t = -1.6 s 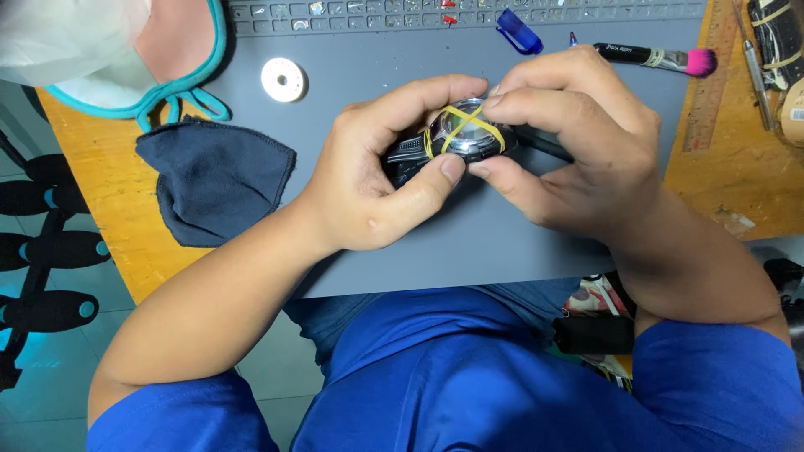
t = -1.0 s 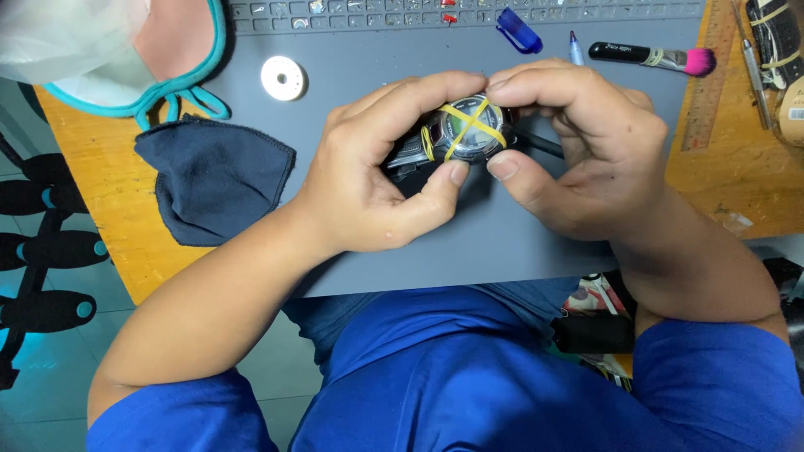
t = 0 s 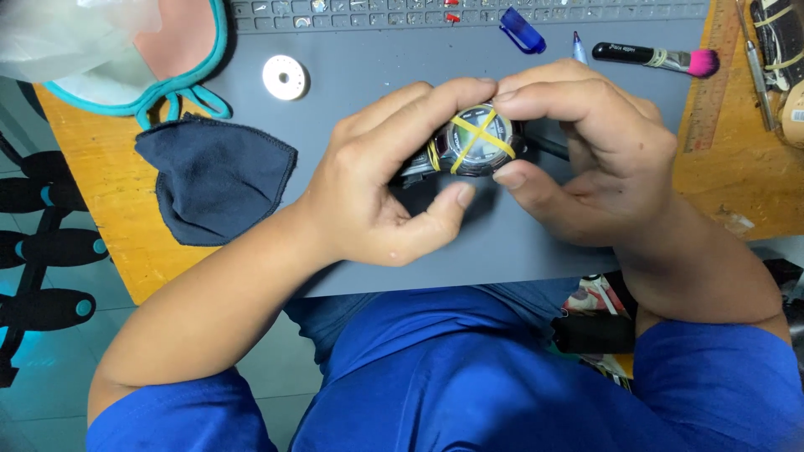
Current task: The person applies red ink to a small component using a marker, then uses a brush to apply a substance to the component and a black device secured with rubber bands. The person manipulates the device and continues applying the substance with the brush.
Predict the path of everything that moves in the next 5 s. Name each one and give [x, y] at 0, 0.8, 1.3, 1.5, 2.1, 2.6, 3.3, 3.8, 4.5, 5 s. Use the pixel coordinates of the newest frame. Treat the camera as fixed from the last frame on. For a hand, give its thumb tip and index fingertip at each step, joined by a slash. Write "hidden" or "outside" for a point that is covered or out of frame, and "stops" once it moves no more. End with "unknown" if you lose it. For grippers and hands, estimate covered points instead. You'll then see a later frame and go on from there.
black wristwatch wrapped in yellow rubber bands: [477, 139] [483, 138] [482, 149] [484, 151] [494, 140] [493, 132] stops
left hand: [465, 182]/[480, 88] [462, 164]/[485, 84] [474, 183]/[483, 92] [476, 185]/[486, 97] [482, 182]/[494, 91] [483, 173]/[494, 84] [480, 167]/[487, 79] [484, 173]/[486, 91] [484, 174]/[480, 91] [485, 166]/[485, 101]
right hand: [502, 165]/[509, 103] [514, 161]/[514, 99] [507, 175]/[512, 117] [508, 180]/[516, 119] [517, 161]/[525, 75] [514, 152]/[522, 73] [548, 130]/[543, 51] [546, 128]/[550, 41] [549, 136]/[563, 44] [521, 143]/[517, 65]

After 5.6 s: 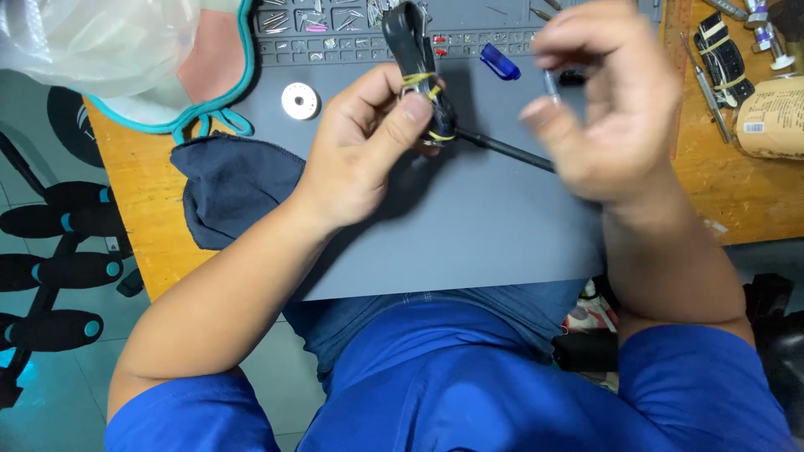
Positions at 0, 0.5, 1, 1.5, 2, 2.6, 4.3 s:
black wristwatch wrapped in yellow rubber bands: [430, 105] [377, 82] [387, 89] [398, 101] [403, 105] [409, 112] [402, 119]
blue marker cap: [500, 62] [500, 62] [500, 62] [489, 71] [576, 10] [544, 44] [544, 85]
left hand: [421, 101]/[437, 98] [349, 53]/[403, 56] [367, 55]/[409, 69] [392, 73]/[415, 91] [408, 80]/[412, 106] [415, 87]/[416, 115] [411, 89]/[415, 114]
right hand: [525, 110]/[542, 49] [596, 44]/[596, 36] [535, 90]/[567, 59] [491, 85]/[485, 41] outside/[631, 41] [555, 32]/[538, 25] unknown

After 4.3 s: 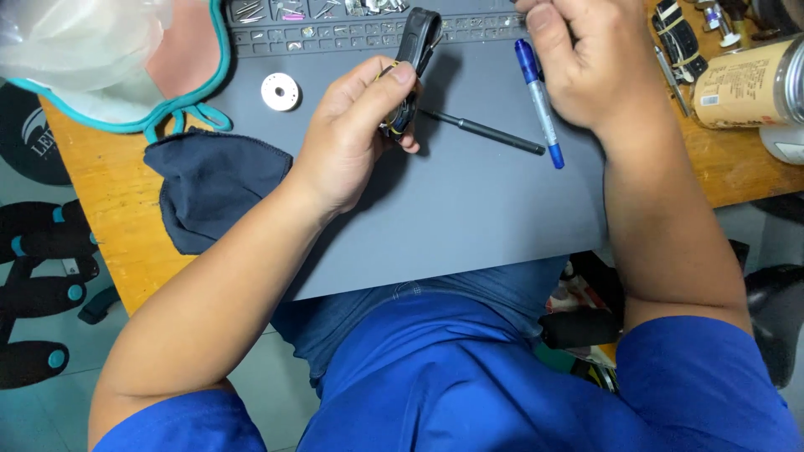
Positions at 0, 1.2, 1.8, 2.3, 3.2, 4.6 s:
black wristwatch wrapped in yellow rubber bands: [402, 103] [400, 93] [417, 75] [431, 74] [361, 44] [369, 52]
black brush with pink bristles: [556, 59] [556, 59] [557, 4] [526, 58] [481, 37] [477, 73]
left hand: [411, 72]/[414, 98] [385, 70]/[421, 76] [403, 68]/[438, 53] [414, 73]/[445, 56] [340, 33]/[377, 18] [346, 35]/[387, 24]

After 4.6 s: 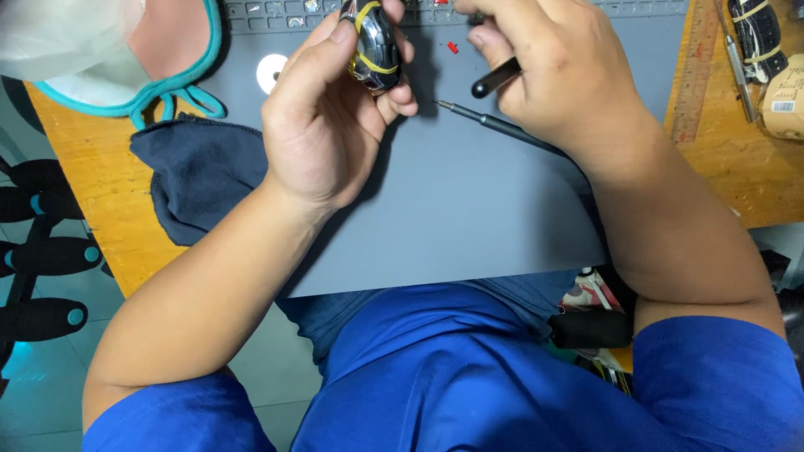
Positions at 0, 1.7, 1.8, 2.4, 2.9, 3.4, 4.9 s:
black wristwatch wrapped in yellow rubber bands: [374, 50] [350, 55] [352, 55] [363, 43] [363, 40] [366, 44] [435, 72]
black brush with pink bristles: [505, 73] [451, 21] [448, 52] [509, 56] [488, 72] [490, 67] [584, 35]
left hand: [345, 31]/[398, 14] [318, 36]/[379, 11] [319, 39]/[378, 9] [331, 23]/[384, 2] [339, 23]/[386, 1] [340, 25]/[378, 6] [425, 76]/[460, 39]
right hand: [490, 28]/[470, 13] [481, 27]/[457, 8] [480, 54]/[450, 32] [504, 49]/[467, 20] [479, 51]/[456, 48] [493, 49]/[484, 50] outside/[595, 18]

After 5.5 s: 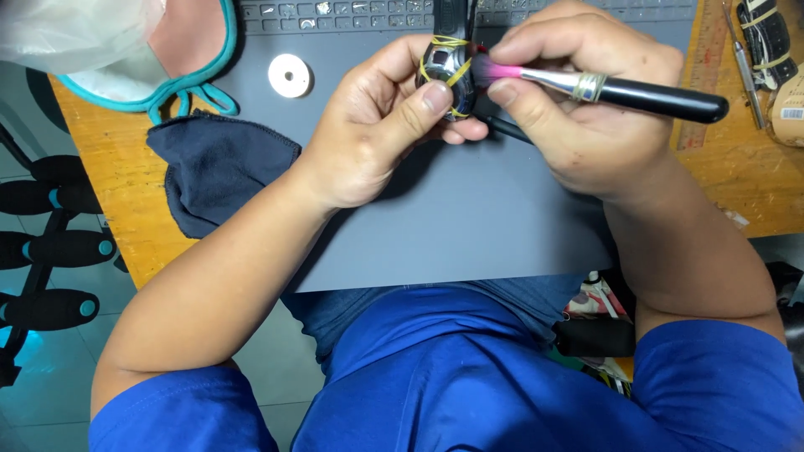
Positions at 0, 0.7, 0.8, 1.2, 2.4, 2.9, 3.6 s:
black brush with pink bristles: [597, 88] [581, 93] [579, 99] [583, 113] [563, 129] [590, 98] [584, 101]
left hand: [446, 94]/[468, 54] [442, 107]/[453, 73] [436, 105]/[446, 68] [441, 103]/[450, 70] [444, 100]/[455, 65] [454, 114]/[461, 66] [463, 118]/[470, 59]
right hand: [488, 74]/[501, 53] [500, 67]/[514, 60] [490, 68]/[505, 65] [491, 68]/[502, 68] [485, 90]/[481, 87] [495, 82]/[500, 80] [495, 90]/[505, 92]

